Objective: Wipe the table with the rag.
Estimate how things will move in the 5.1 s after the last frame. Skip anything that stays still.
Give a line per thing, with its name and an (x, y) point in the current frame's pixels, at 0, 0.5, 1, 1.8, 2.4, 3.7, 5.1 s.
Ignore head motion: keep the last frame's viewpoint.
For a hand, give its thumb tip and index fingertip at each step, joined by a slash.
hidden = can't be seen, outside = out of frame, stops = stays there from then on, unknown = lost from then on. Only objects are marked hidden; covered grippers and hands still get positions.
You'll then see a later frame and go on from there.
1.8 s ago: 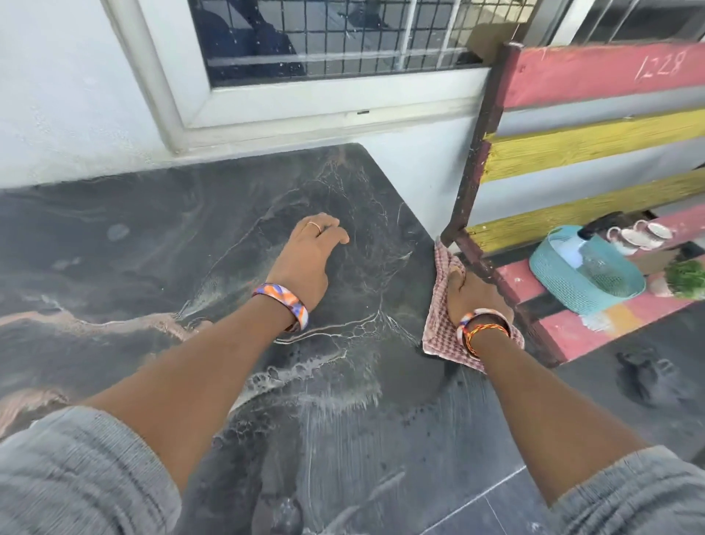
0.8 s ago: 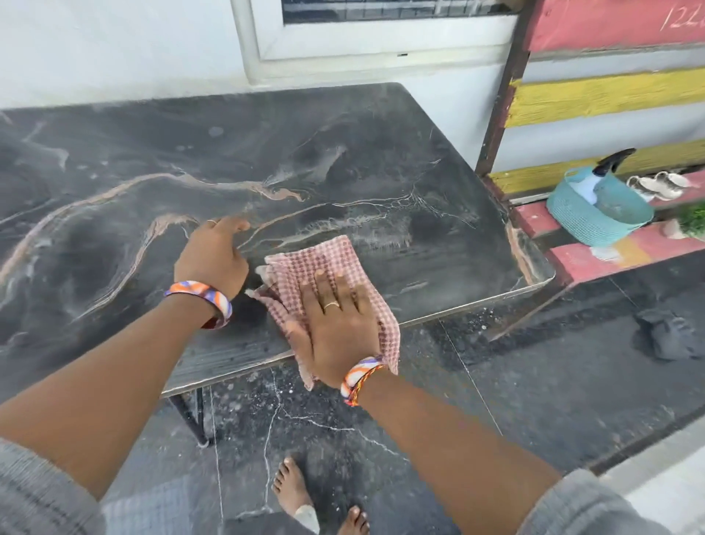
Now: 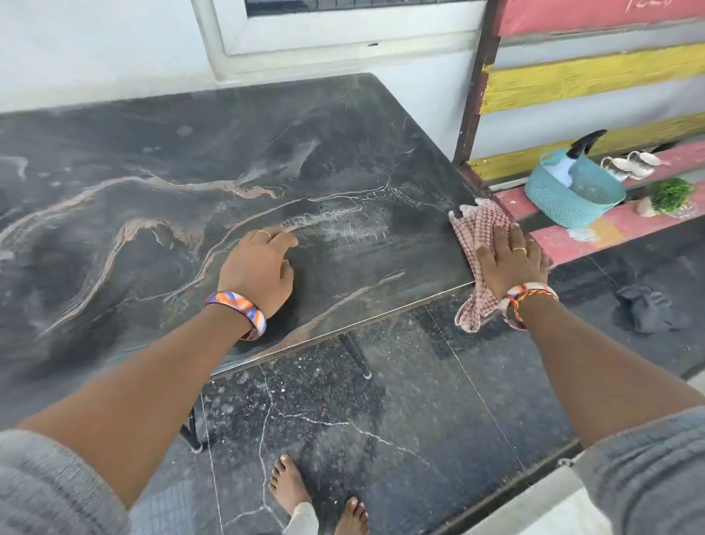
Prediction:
red and white checkered rag: (487, 259) (314, 289) (416, 226) (344, 300) (159, 350) (339, 208) (340, 106)
left hand: (279, 260)/(291, 237) (222, 262)/(229, 234) (263, 252)/(268, 221) (199, 292)/(202, 263) (31, 304)/(35, 274) (71, 216)/(81, 199) (182, 106)/(180, 95)
right hand: (482, 246)/(497, 227) (270, 286)/(256, 260) (393, 209)/(396, 189) (322, 314)/(330, 282) (108, 373)/(109, 330) (314, 190)/(331, 174) (317, 89)/(331, 77)

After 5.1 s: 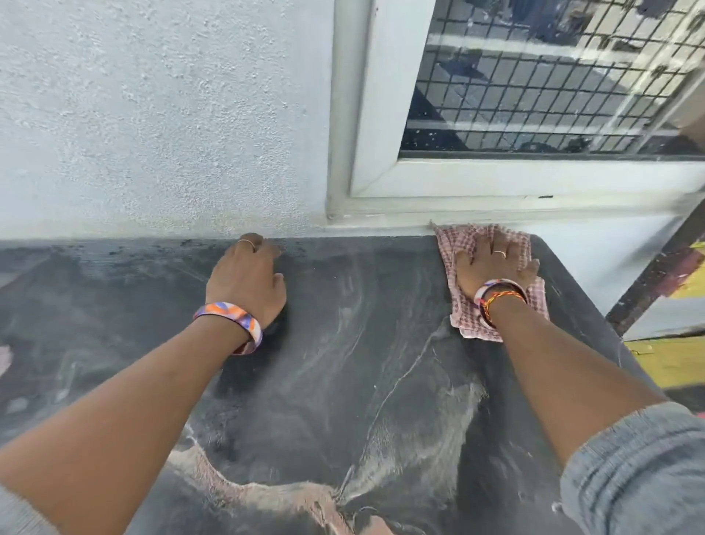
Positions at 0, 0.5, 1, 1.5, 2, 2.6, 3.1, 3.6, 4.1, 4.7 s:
red and white checkered rag: (490, 280) (292, 298) (481, 288) (380, 285) (525, 268) (561, 330) (299, 308) (358, 279) (539, 295) (668, 477)
left hand: (274, 273)/(273, 249) (187, 278)/(190, 261) (231, 272)/(238, 254) (305, 263)/(304, 226) (413, 271)/(421, 246) (367, 298)/(368, 278) (180, 339)/(192, 317) (264, 324)/(273, 304) (456, 308)/(456, 295) (393, 388)/(401, 371)
right hand: (463, 253)/(481, 234) (252, 275)/(250, 247) (462, 258)/(477, 241) (343, 260)/(337, 233) (532, 233)/(538, 241) (532, 300)/(559, 280) (262, 290)/(265, 248) (325, 266)/(326, 232) (532, 268)/(545, 252) (651, 432)/(667, 402)

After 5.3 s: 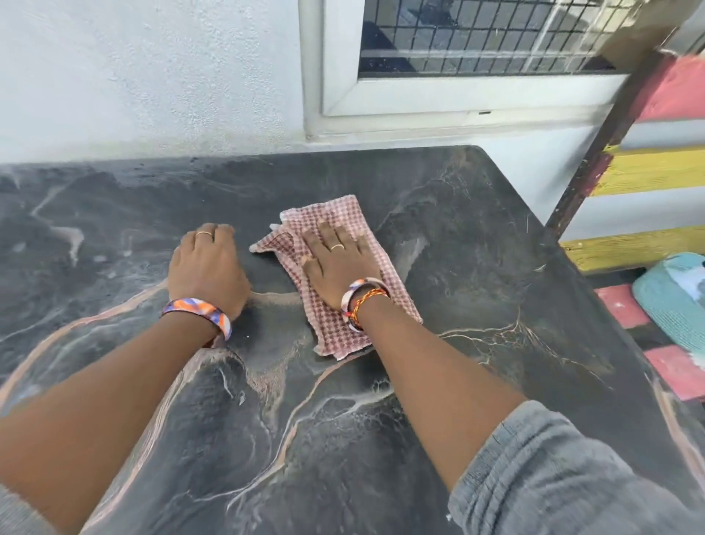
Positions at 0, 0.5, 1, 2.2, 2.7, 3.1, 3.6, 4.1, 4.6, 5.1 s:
red and white checkered rag: (336, 274) (536, 351) (650, 443) outside (312, 310) (325, 198) (216, 202) (86, 215) outside outside
left hand: (224, 265)/(223, 232) (344, 339)/(337, 303) (343, 407)/(340, 363) outside/(6, 434) (139, 277)/(146, 260) (177, 190)/(177, 182) (58, 184)/(50, 181) outside outside outside
right hand: (308, 255)/(307, 227) (513, 326)/(521, 293) (687, 412)/(696, 389) outside/(224, 469) (286, 275)/(322, 249) (302, 170)/(327, 154) (188, 173)/(219, 152) (42, 190)/(72, 160) outside outside

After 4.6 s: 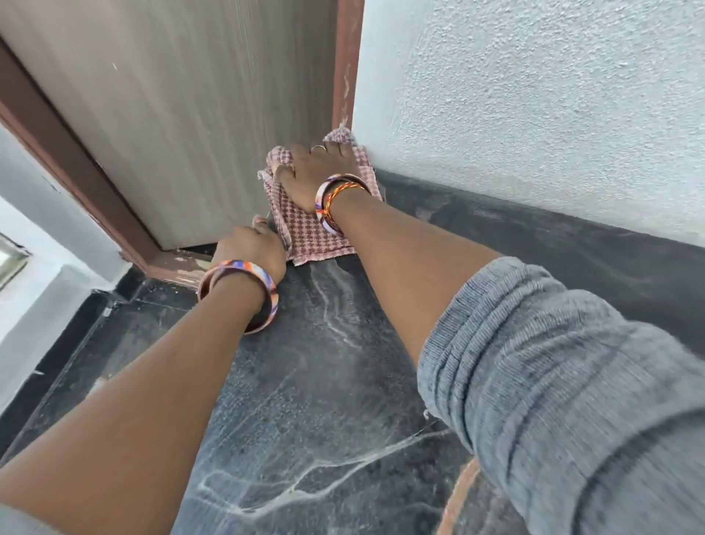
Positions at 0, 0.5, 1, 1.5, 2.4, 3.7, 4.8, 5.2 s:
red and white checkered rag: (317, 199) (311, 207) (343, 329) outside outside (277, 338) (271, 339) outside
left hand: (253, 217)/(249, 249) (233, 236)/(235, 245) (256, 314)/(233, 301) (337, 458)/(325, 389) outside (179, 308)/(223, 332) (132, 434)/(180, 402) outside/(55, 517)
right hand: (285, 165)/(297, 151) (272, 187)/(269, 163) (306, 296)/(318, 248) (589, 470)/(628, 423) outside (210, 297)/(255, 245) (213, 317)/(239, 258) outside/(111, 500)

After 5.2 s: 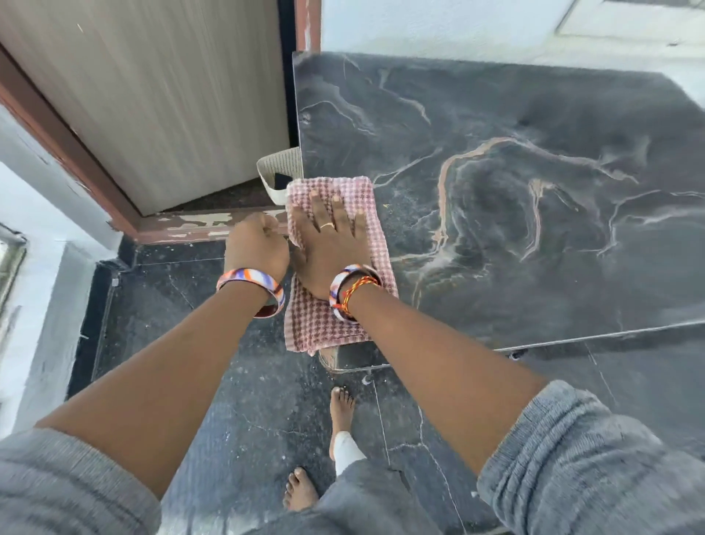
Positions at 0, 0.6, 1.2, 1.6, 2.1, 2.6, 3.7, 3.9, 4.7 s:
red and white checkered rag: (336, 263) (428, 314) (669, 290) outside outside outside (652, 105) (617, 102) (635, 130)
left hand: (263, 232)/(271, 221) (408, 213)/(411, 196) (600, 221)/(596, 204) outside outside (704, 155)/(701, 150) (624, 84)/(616, 83) (614, 81)/(604, 80) (601, 114)/(593, 107)
right hand: (293, 247)/(297, 202) (404, 348)/(410, 302) (673, 292)/(643, 286) outside outside outside (644, 80)/(652, 69) (608, 80)/(609, 65) (621, 109)/(619, 93)

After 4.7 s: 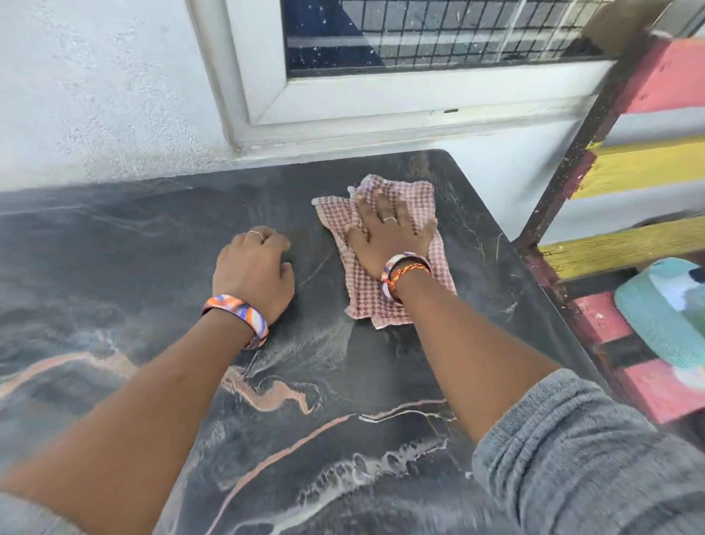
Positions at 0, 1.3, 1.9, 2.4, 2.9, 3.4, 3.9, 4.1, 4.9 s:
red and white checkered rag: (386, 249) (591, 506) outside outside outside (258, 312) (133, 236) outside outside
left hand: (280, 263)/(282, 243) (274, 481)/(292, 437) outside outside outside (30, 306)/(38, 268) outside outside outside
right hand: (351, 227)/(358, 197) (556, 453)/(585, 414) outside outside outside/(203, 526) (218, 271)/(265, 241) (83, 206)/(120, 173) outside outside

